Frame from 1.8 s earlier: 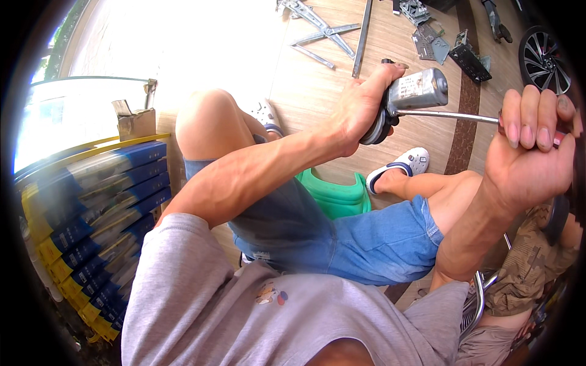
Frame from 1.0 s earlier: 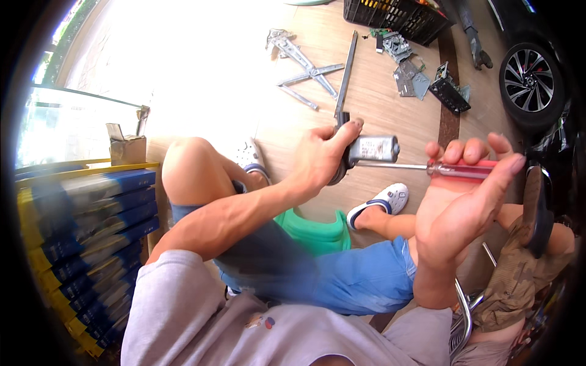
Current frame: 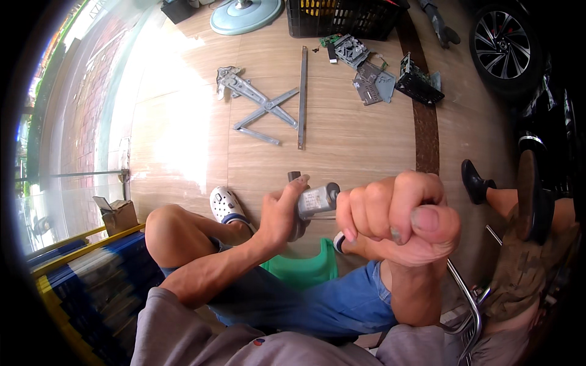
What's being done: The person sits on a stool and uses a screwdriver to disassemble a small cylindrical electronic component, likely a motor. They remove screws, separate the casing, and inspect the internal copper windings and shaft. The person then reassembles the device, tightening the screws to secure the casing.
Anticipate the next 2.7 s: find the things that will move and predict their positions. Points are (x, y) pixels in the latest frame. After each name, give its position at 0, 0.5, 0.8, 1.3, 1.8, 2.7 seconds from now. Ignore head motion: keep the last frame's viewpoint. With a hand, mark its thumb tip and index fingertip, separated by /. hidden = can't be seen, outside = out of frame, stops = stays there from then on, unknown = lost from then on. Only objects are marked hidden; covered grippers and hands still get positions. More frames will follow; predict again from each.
small silver motor with black gear housing: (311, 201) (311, 185) (315, 187) (330, 201) (332, 201) (289, 179)
red-handled screwdriver: (372, 214) (377, 200) (370, 200) (348, 227) (378, 223) (346, 210)
left hand: (299, 176)/(311, 198) (295, 165)/(307, 186) (297, 166)/(313, 188) (310, 178)/(322, 206) (312, 184)/(323, 202) (268, 161)/(281, 183)
right hand: (419, 218)/(407, 237) (461, 166)/(433, 161) (476, 149)/(429, 158) (470, 164)/(429, 211) (470, 179)/(443, 199) (441, 189)/(420, 214)

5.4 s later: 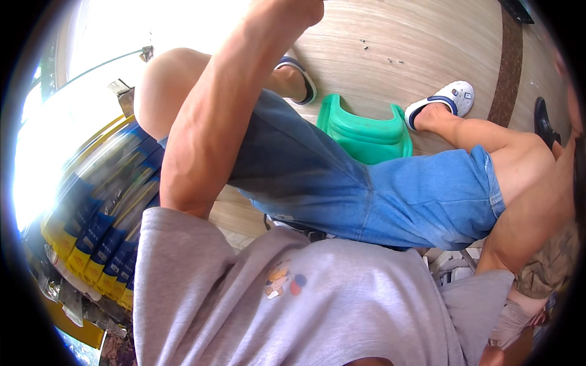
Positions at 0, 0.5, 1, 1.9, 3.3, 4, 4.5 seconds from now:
small silver motor with black gear housing: hidden (346, 3) outside outside outside outside outside
red-handled screwdriver: hidden hidden hidden (512, 16) (499, 15) (494, 19) (505, 14)

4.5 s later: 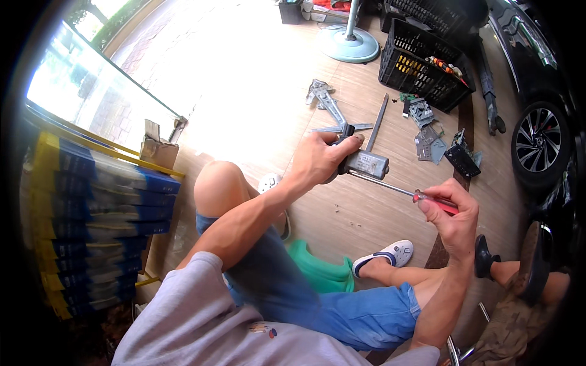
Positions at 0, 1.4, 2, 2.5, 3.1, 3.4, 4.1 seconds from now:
small silver motor with black gear housing: (361, 161) (344, 157) (328, 146) (349, 164) (350, 164) (356, 169) (369, 169)
red-handled screwdriver: (414, 195) (417, 186) (407, 189) (413, 191) (414, 193) (413, 196) (428, 195)
left hand: (359, 138)/(346, 157) (347, 136)/(339, 150) (325, 138)/(330, 127) (351, 140)/(344, 156) (352, 142)/(344, 161) (358, 147)/(347, 166) (368, 148)/(352, 170)
right hand: (427, 193)/(426, 191) (430, 186)/(441, 166) (421, 183)/(421, 177) (431, 178)/(428, 185) (429, 184)/(436, 177) (430, 195)/(434, 187) (453, 188)/(451, 183)

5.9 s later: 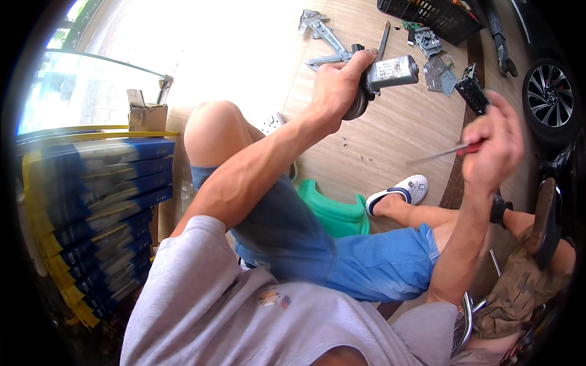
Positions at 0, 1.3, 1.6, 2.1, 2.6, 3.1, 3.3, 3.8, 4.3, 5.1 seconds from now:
small silver motor with black gear housing: (382, 75) (242, 16) outside (264, 79) (244, 104) (252, 104) (256, 102) (249, 107) (244, 104) (238, 107)
metal scissor window regulator with rail: (342, 55) (342, 55) (342, 55) (342, 55) (343, 54) (333, 34) (350, 9) (331, 4) (317, 42) (314, 45)
left hand: (370, 54)/(375, 81) outside outside (259, 72)/(273, 80) (237, 96)/(253, 103) (241, 97)/(259, 102) (246, 94)/(261, 98) (239, 101)/(255, 106) (235, 100)/(251, 101) (226, 101)/(244, 105)
right hand: (492, 105)/(481, 95) (402, 127)/(402, 131) (375, 144)/(376, 148) (359, 152)/(364, 159) (352, 66)/(357, 45) (341, 44)/(346, 32) (345, 7)/(348, 7) (332, 9)/outside (315, 48)/(320, 33) (428, 81)/(442, 80)

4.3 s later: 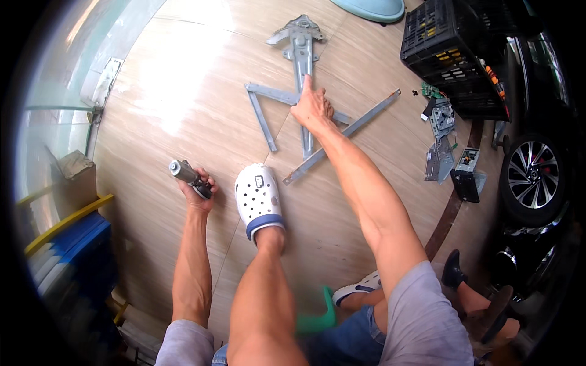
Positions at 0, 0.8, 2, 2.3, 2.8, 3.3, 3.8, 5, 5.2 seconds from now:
small silver motor with black gear housing: (190, 178) (181, 178) (179, 175) (181, 173) (184, 177) (182, 171) (181, 174) (201, 175) (167, 193)
red-handled screwdriver: hidden hidden hidden hidden (415, 153) (403, 131) (395, 136) hidden hidden
perforated grey metal plate: (437, 160) (437, 152) (432, 152) (425, 170) (422, 164) (422, 164) (422, 164) hidden hidden
metal disc drive mechanism with circuit board: (442, 117) (442, 117) (442, 117) (442, 117) (437, 113) (429, 91) (422, 83) hidden hidden
left hand: (176, 170)/(198, 172) (165, 169)/(189, 174) (167, 162)/(186, 173) (167, 161)/(186, 172) (169, 162)/(188, 175) (167, 158)/(186, 171) (167, 161)/(186, 174) (138, 139)/(163, 153) (88, 148)/(122, 162)
right hand: (298, 105)/(309, 78) (421, 158)/(434, 156) (428, 170)/(434, 166) (435, 139)/(438, 142) (433, 117)/(433, 130) (427, 90)/(429, 92) (416, 81)/(419, 82) outside outside

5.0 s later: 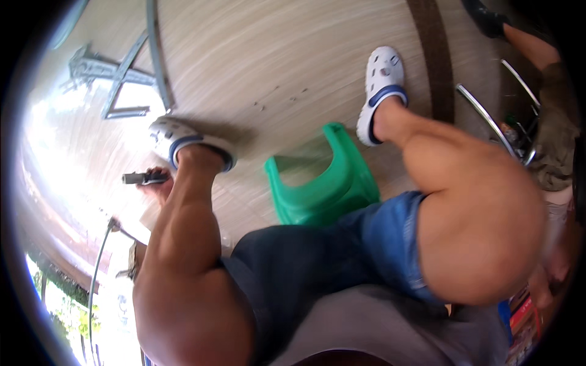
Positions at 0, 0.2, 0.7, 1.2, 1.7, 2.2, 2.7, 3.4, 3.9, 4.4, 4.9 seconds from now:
small silver motor with black gear housing: (145, 178) (130, 220) (115, 354) outside hidden hidden hidden hidden hidden (83, 310) (77, 314)
red-handled screwdriver: hidden hidden hidden (398, 198) (410, 195) (400, 188) (388, 191) (383, 202) hidden hidden hidden
green plastic stool: (323, 190) (323, 190) (323, 190) (320, 195) (310, 185) (304, 178) (311, 181) (317, 198) (315, 202) (294, 197) (382, 217)
left hand: (105, 219)/(115, 206) (92, 260)/(99, 245) (106, 354)/(106, 345) (93, 286)/(100, 288) (122, 193)/(130, 195) (146, 164)/(154, 168) (164, 142)/(173, 146) (183, 130)/(191, 136) (137, 160)/(151, 163) (72, 314)/(78, 308) (58, 301)/(62, 286)
right hand: (437, 213)/(440, 211) (430, 214)/(432, 212) (405, 189)/(405, 186) (389, 181)/(389, 187) (386, 170)/(384, 184) (375, 161)/(373, 177) (371, 163)/(370, 185) (368, 177)/(363, 193) (371, 170)/(370, 181) (386, 173)/(383, 176) (423, 178)/(422, 165)

